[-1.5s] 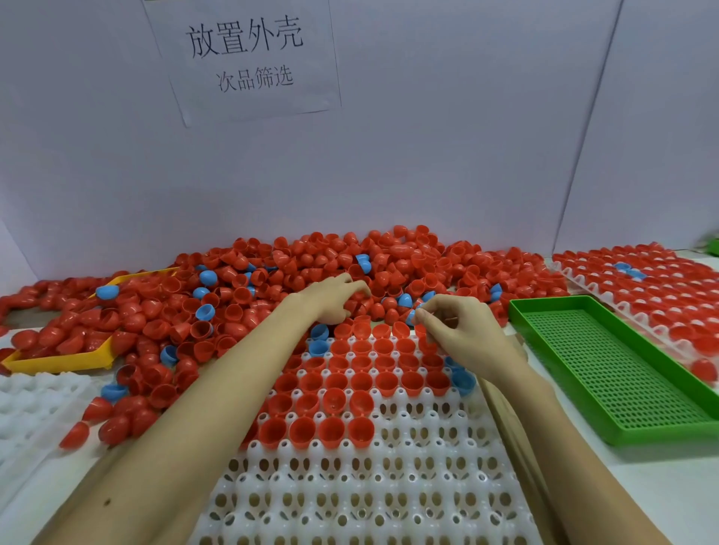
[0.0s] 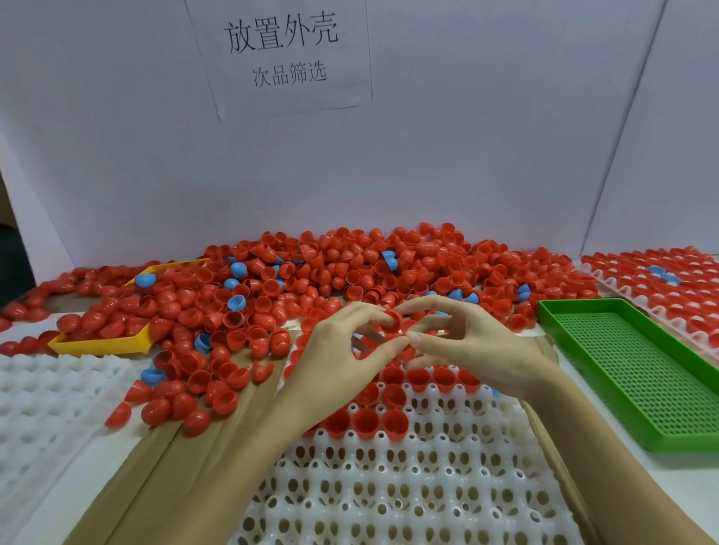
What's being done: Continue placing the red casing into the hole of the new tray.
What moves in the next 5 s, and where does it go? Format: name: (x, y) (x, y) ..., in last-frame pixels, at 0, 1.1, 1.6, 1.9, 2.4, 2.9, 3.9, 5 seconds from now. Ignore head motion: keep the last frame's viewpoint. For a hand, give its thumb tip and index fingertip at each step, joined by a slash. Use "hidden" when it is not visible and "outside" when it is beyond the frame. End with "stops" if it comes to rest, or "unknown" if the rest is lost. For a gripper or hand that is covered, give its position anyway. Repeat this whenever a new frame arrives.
red plastic half-shell: (393, 321) (427, 424) stops
red plastic half-shell: (376, 335) (421, 398) stops
red plastic half-shell: hidden hidden hidden hidden hidden (371, 287) (410, 319) (446, 400)
red plastic half-shell: hidden hidden hidden hidden hidden hidden (394, 329) (446, 371)
left hand: (405, 338)/(399, 323) (440, 412)/(439, 399) (357, 307)/(363, 307) (372, 287)/(384, 279) (350, 299)/(370, 290) (367, 286)/(376, 275) (403, 338)/(399, 300) (450, 389)/(450, 379)
right hand: (407, 335)/(395, 308) (452, 298)/(435, 303) (468, 290)/(448, 298) (463, 297)/(444, 304) (464, 295)/(445, 302) (461, 295)/(443, 302) (415, 324)/(405, 315) (467, 304)/(448, 305)

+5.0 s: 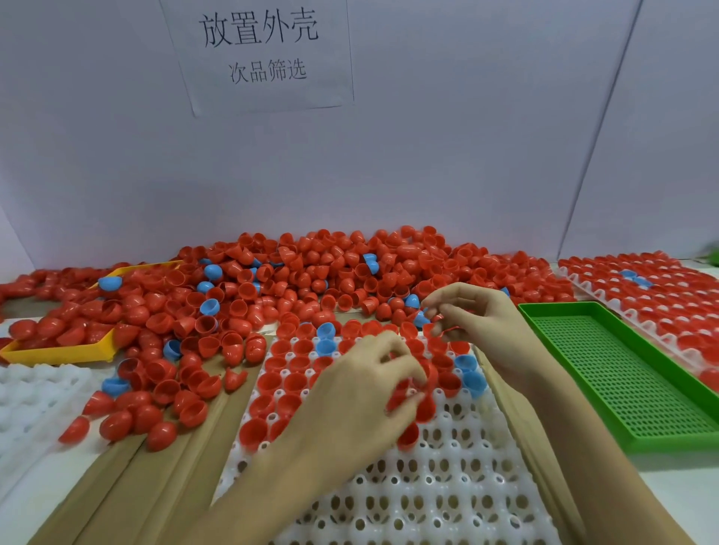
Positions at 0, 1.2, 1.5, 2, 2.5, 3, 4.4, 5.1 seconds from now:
red plastic half-shell: (425, 407) (439, 431) (433, 422) stops
red plastic half-shell: (425, 378) (430, 405) (426, 396) stops
red plastic half-shell: hidden hidden hidden hidden hidden (298, 289) (384, 348) (470, 425)
red plastic half-shell: hidden hidden hidden hidden hidden hidden (371, 329) (462, 398)
left hand: (428, 397)/(428, 387) (444, 419)/(450, 386) (381, 314)/(385, 317) (378, 302)/(380, 296) (354, 288)/(359, 269) (305, 290)/(304, 278) (361, 324)/(371, 309) (286, 336)/(263, 348)
right hand: (446, 309)/(428, 309) (452, 313)/(435, 311) (457, 311)/(437, 306) (455, 310)/(436, 307) (453, 313)/(434, 312) (453, 314)/(435, 312) (387, 340)/(391, 334) (463, 406)/(470, 400)

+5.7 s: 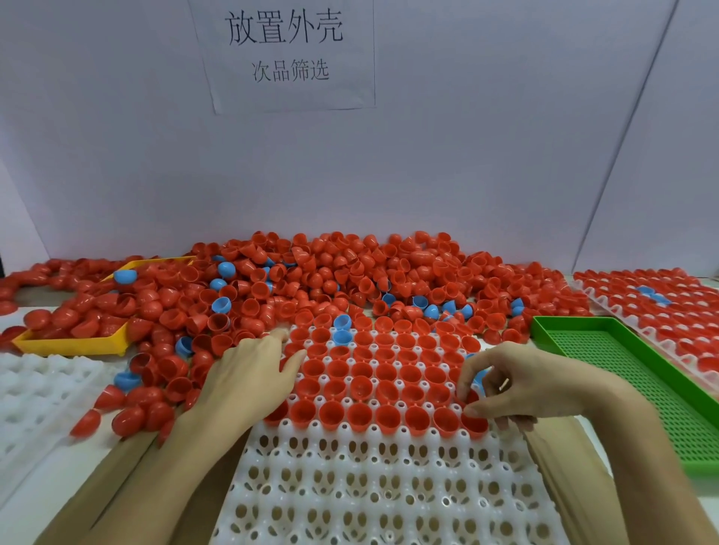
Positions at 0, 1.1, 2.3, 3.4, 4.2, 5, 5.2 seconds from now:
red plastic half-shell: hidden hidden hidden (401, 330) (390, 354) (508, 418) (505, 420)
red plastic half-shell: hidden hidden hidden (385, 354) (407, 380) (494, 394) (493, 398)
left hand: (305, 340)/(290, 324) (294, 323)/(282, 322) (251, 304)/(258, 289) (392, 359)/(402, 334) (402, 365)/(400, 326) (399, 391)/(400, 389) (401, 399)/(407, 389)
right hand: (463, 408)/(460, 399) (487, 321)/(486, 294) (423, 326)/(407, 325) (401, 350)/(391, 321) (407, 341)/(395, 346) (498, 409)/(496, 401) (489, 416)/(490, 404)

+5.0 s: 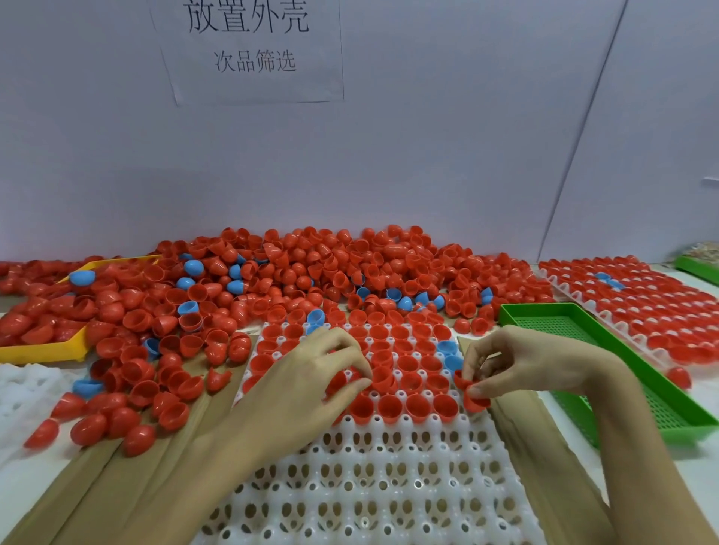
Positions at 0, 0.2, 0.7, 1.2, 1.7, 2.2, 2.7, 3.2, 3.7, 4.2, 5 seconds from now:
red plastic half-shell: (476, 401) (474, 404) (461, 400) stops
red plastic half-shell: hidden hidden hidden hidden hidden hidden (313, 293) (336, 330) (313, 378) (217, 472) (220, 465)
red plastic half-shell: hidden hidden hidden hidden hidden hidden hidden hidden (313, 357) (230, 438) (233, 433)
left hand: (371, 381)/(372, 379) (373, 389)/(379, 379) (378, 396)/(391, 378) (349, 362)/(355, 358) (223, 322)/(225, 322) (204, 326)/(201, 313) (305, 324)/(316, 293) (333, 341)/(337, 314) (272, 305)/(274, 285) (235, 327)/(234, 329) (237, 319)/(239, 323)
right hand: (467, 394)/(465, 387) (459, 401)/(459, 390) (449, 396)/(446, 383) (448, 301)/(442, 333) (426, 309)/(423, 340) (412, 308)/(408, 336) (377, 321)/(366, 278) (354, 337)/(347, 325) (323, 380)/(317, 369) (234, 450)/(241, 445) (377, 285)/(366, 261)

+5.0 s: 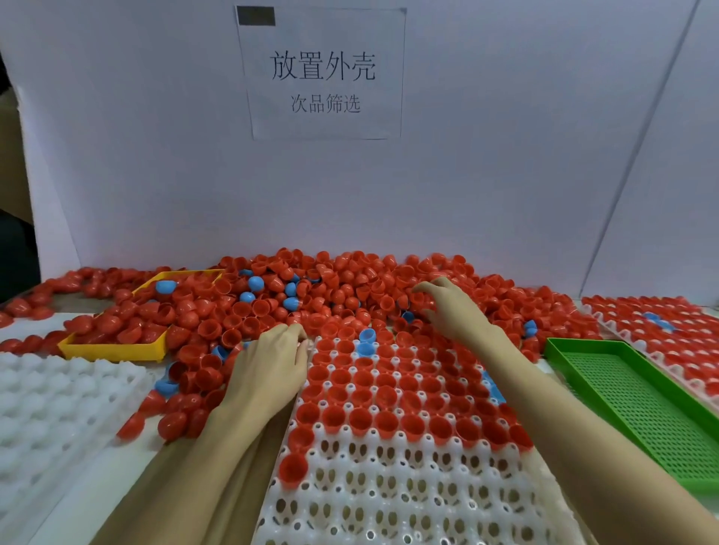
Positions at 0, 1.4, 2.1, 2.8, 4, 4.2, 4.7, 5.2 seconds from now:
red plastic half-shell: (421, 301) (397, 353) (331, 460) (326, 473) stops
red plastic half-shell: hidden (381, 343) (328, 422) (330, 442) stops
red plastic half-shell: hidden hidden hidden hidden (466, 313) (451, 334) (422, 366) (417, 363)
red plastic half-shell: hidden hidden hidden hidden hidden hidden (407, 377) (394, 400)
left hand: (302, 333)/(303, 337) (387, 352)/(389, 337) (351, 442)/(351, 433) (322, 332)/(322, 328) (327, 339)/(314, 340) (326, 341)/(316, 342) (426, 390)/(438, 347) (435, 387)/(435, 353)
right hand: (425, 310)/(414, 287) (413, 363)/(407, 358) (458, 340)/(445, 336) (480, 329)/(465, 320) (471, 308)/(462, 302) (452, 325)/(446, 317) (417, 359)/(404, 352) (425, 365)/(410, 362)

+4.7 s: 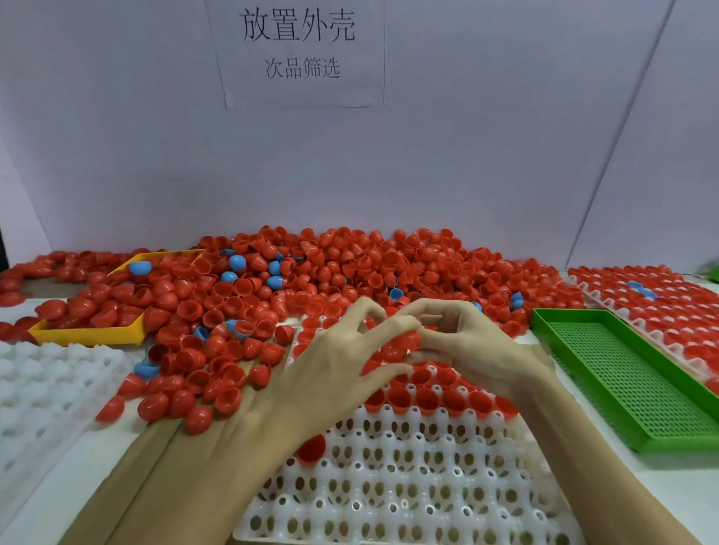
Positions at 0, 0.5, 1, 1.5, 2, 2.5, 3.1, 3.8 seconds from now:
red plastic half-shell: (407, 339) (401, 336) (354, 413) (343, 452) stops
red plastic half-shell: (392, 351) (379, 373) (366, 398) (347, 418) stops
left hand: (409, 363)/(421, 319) (418, 359)/(418, 325) (352, 395)/(369, 386) (348, 432)/(345, 426) (314, 314)/(311, 315) (283, 304)/(292, 326) (278, 299)/(290, 325) (316, 304)/(320, 314)
right hand: (401, 333)/(388, 325) (410, 338)/(394, 336) (423, 324)/(406, 323) (439, 317)/(422, 320) (470, 302)/(454, 300) (491, 291)/(464, 282) (463, 294)/(446, 292) (446, 292)/(442, 284)

